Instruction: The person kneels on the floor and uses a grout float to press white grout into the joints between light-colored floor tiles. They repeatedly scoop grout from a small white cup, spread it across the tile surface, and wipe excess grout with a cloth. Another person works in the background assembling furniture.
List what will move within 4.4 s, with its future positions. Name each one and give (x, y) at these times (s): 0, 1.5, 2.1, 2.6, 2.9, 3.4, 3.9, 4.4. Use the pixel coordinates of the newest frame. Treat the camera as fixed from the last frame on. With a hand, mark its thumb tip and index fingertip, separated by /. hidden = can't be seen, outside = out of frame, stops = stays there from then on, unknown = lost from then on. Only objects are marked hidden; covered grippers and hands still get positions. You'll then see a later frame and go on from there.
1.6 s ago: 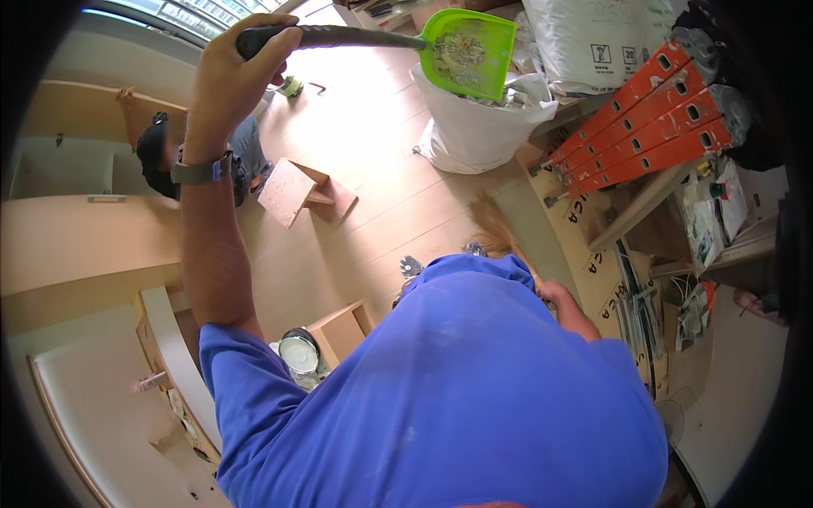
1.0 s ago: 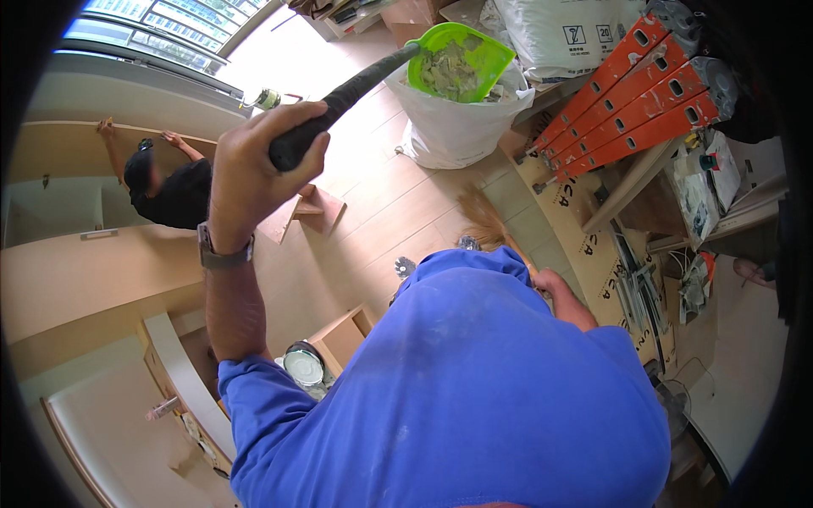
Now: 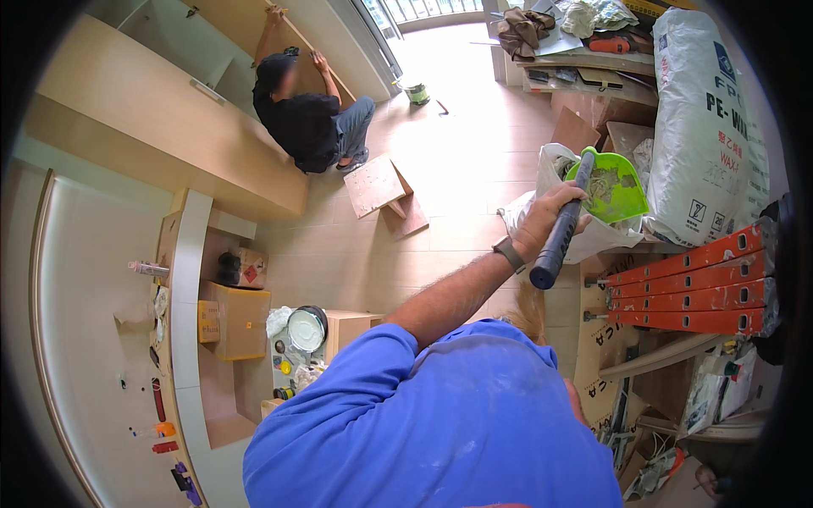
green dustpan with long black handle: (605, 187) (615, 196) (605, 188) (596, 169) (582, 146) (589, 242) (578, 322) (543, 321)
straw broom with wooden handle: (528, 311) (544, 331) (544, 332) (542, 335) (544, 337) (533, 347) (541, 395) (559, 386)
left hand: (586, 222)/(582, 196) (579, 236)/(588, 225) (570, 235)/(579, 223) (554, 200)/(557, 184) (469, 147)/(470, 140) (446, 205)/(451, 196) (559, 276)/(560, 267) (598, 307)/(598, 296)
right hand: (551, 398)/(553, 401) (538, 392)/(540, 394) (537, 393)/(539, 394) (539, 392)/(541, 396) (534, 396)/(535, 400) (518, 413)/(519, 417) (515, 444)/(513, 447) (546, 433)/(543, 436)

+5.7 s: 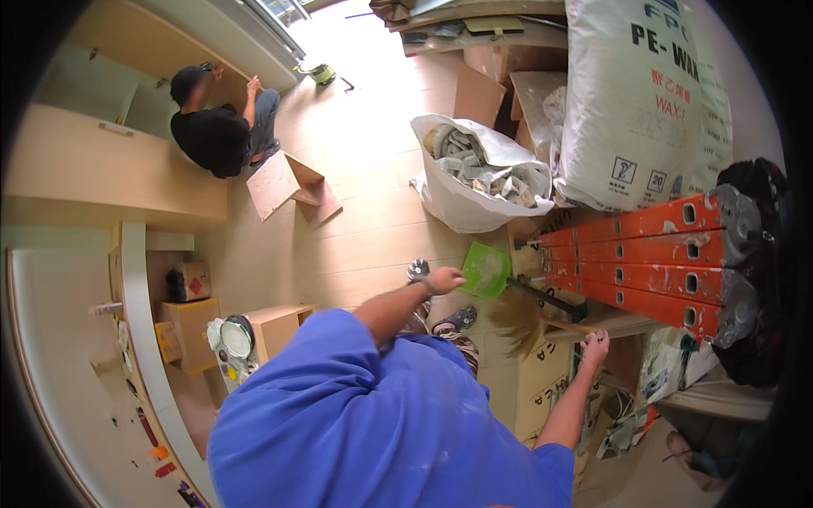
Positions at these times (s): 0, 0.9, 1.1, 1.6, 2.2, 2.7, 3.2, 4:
straw broom with wooden handle: (544, 323) (566, 336) stops
open white rubble sack: (478, 178) (465, 176) (453, 167) (473, 178) stops
small flat black scraping pad: hidden (412, 35) (412, 35) (412, 35) (412, 35) (412, 35) (412, 35) (426, 52)
left hand: (464, 282)/(461, 279) (306, 242)/(310, 245) (300, 210)/(305, 213) (282, 191)/(284, 195) outside outside outside outside
right hand: (593, 335)/(603, 327) (504, 178)/(510, 169) (449, 114)/(452, 104) outside outside outside (425, 50)/(439, 53) (424, 66)/(437, 69)

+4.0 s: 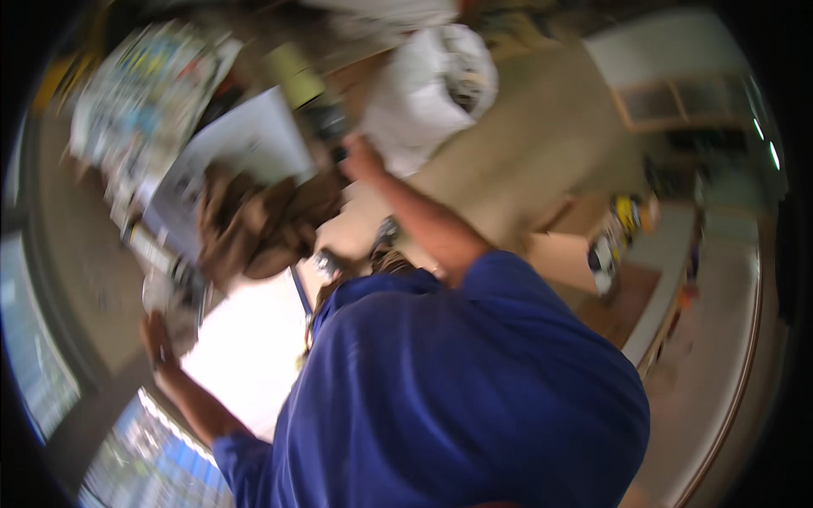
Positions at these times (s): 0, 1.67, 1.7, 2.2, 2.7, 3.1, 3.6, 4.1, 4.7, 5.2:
off-white rag: (180, 328) (524, 57) (527, 54) (579, 79) (613, 89) (633, 99) (650, 130) (659, 153) (664, 173) (664, 181)
small white plastic cup: (161, 292) (554, 52) (556, 49) (595, 80) (626, 89) (643, 103) (658, 133) (666, 155) (671, 172) (671, 176)
small flat black scraping pad: (339, 154) (518, 247) (515, 247) (560, 201) (614, 148) (602, 185) (612, 202) (641, 210) (660, 221) (669, 196)
left hand: (156, 310)/(164, 319) (514, 33)/(507, 32) (519, 34)/(512, 34) (581, 71)/(572, 68) (613, 82)/(606, 80) (636, 96)/(629, 94) (652, 128)/(646, 126) (660, 151)/(656, 149) (666, 169)/(661, 168) (664, 175)/(661, 176)
right hand: (349, 160)/(349, 142) (512, 253)/(513, 252) (511, 255)/(513, 254) (562, 204)/(557, 204) (613, 151)/(611, 152) (603, 187)/(600, 187) (614, 203)/(611, 204) (643, 211)/(640, 212) (662, 223)/(660, 222) (670, 196)/(668, 196)

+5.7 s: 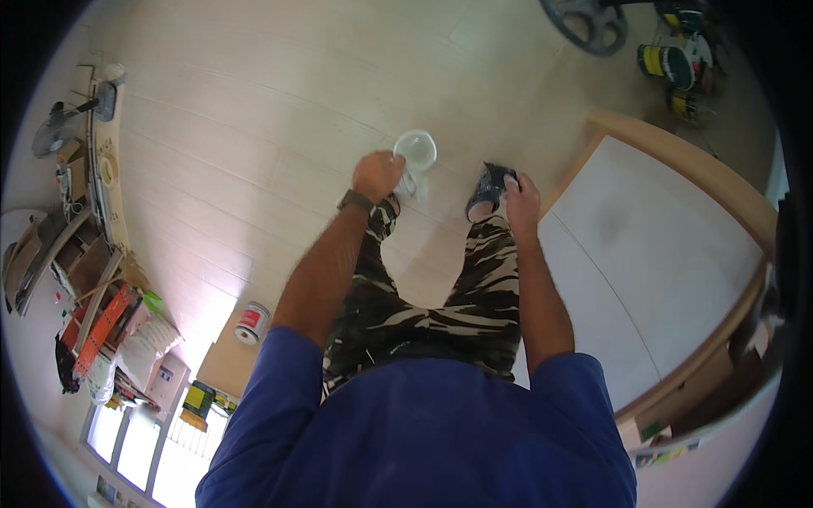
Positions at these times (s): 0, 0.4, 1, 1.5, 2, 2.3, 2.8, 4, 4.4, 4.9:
off-white rag: (410, 185) (424, 146) (417, 124) (417, 129) (310, 188) (334, 244) (351, 248) (342, 248) (323, 249) (306, 267)
small white plastic cup: (414, 151) (423, 116) (409, 105) (408, 113) (423, 97) stops
small flat black scraping pad: (500, 177) (489, 144) (463, 75) (434, 77) (413, 102) (415, 99) (424, 85) (416, 85) (534, 61) (563, 75)
left hand: (400, 158)/(392, 166) (409, 127)/(407, 138) (402, 111)/(403, 118) (401, 118)/(405, 122) (300, 162)/(298, 162) (309, 237)/(310, 231) (326, 240)/(326, 234) (314, 241)/(314, 235) (292, 234)/(297, 231) (271, 249)/(279, 244)
right hand: (510, 179)/(509, 177) (498, 142)/(499, 141) (468, 69)/(469, 69) (436, 72)/(434, 69) (420, 98)/(414, 98) (419, 92)/(417, 95) (426, 80)/(416, 81) (426, 84)/(421, 83) (536, 71)/(536, 62) (542, 84)/(549, 77)

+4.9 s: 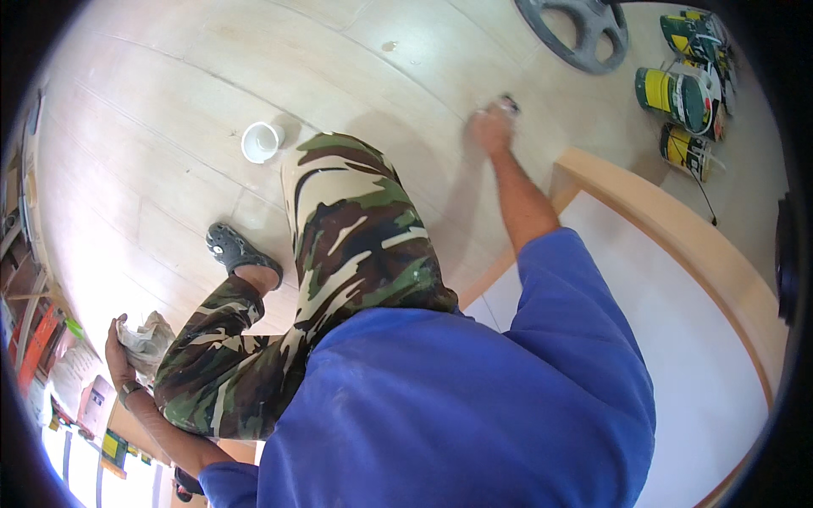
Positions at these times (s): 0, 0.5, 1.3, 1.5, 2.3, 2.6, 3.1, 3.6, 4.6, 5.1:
off-white rag: (147, 343) (150, 336) (143, 321) (144, 322) (147, 319) (149, 327) (145, 323) (146, 322) (142, 329) (143, 322)
small flat black scraping pad: (508, 104) (488, 110) (482, 101) (486, 90) (491, 86) (517, 129) (477, 111) (496, 127) (494, 90) (525, 128)
left hand: (112, 321)/(124, 315) (118, 320)/(130, 314) (109, 305)/(122, 297) (112, 305)/(125, 298) (117, 301)/(129, 293) (119, 312)/(132, 304) (113, 311)/(125, 302) (115, 311)/(127, 301) (110, 319)/(122, 310) (111, 307)/(123, 299)
right hand: (475, 117)/(489, 108) (475, 133)/(479, 109) (470, 126)/(470, 103) (471, 116)/(472, 94) (468, 110)/(473, 86) (489, 137)/(497, 121) (458, 138)/(462, 126) (471, 138)/(478, 121) (478, 114)/(484, 104) (493, 133)/(496, 125)

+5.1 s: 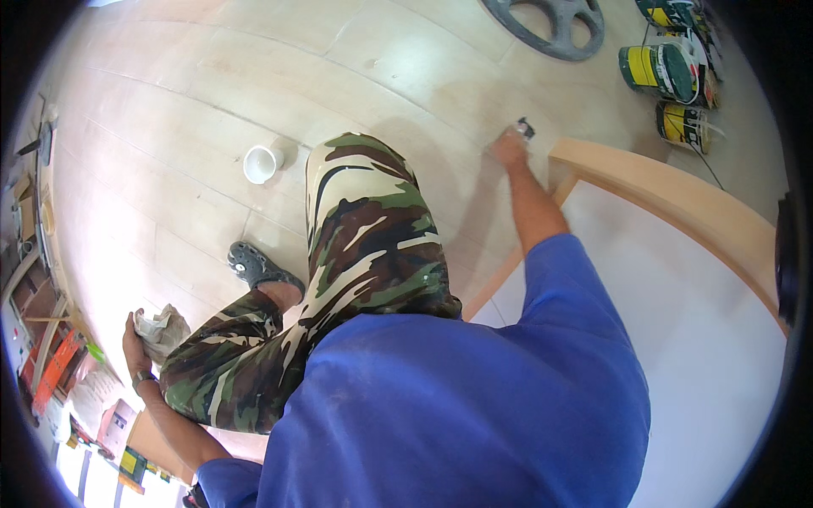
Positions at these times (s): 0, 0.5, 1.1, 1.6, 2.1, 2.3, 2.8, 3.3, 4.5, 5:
off-white rag: (161, 331) (166, 341) (185, 361) (175, 347) (162, 333) (151, 317) (238, 278) (289, 207) (461, 63) (424, 121)
small flat black scraping pad: (525, 128) (504, 132) (512, 129) (540, 138) (528, 161) (475, 137) (389, 91) (228, 151) (144, 335) (165, 352)
left hand: (130, 314)/(143, 308) (133, 325)/(146, 319) (154, 350)/(165, 343) (146, 333)/(159, 328) (130, 316)/(142, 309) (121, 309)/(125, 295) (202, 255)/(192, 222) (221, 172)/(247, 173) (143, 339)/(149, 338) (164, 356)/(170, 353)
right hand: (494, 137)/(498, 130) (480, 149)/(486, 129) (494, 149)/(502, 127) (508, 145)/(514, 138) (507, 171)/(520, 155) (455, 158)/(464, 142) (410, 93)/(407, 84) (291, 209)/(273, 169) (429, 80)/(429, 55) (406, 132)/(403, 109)

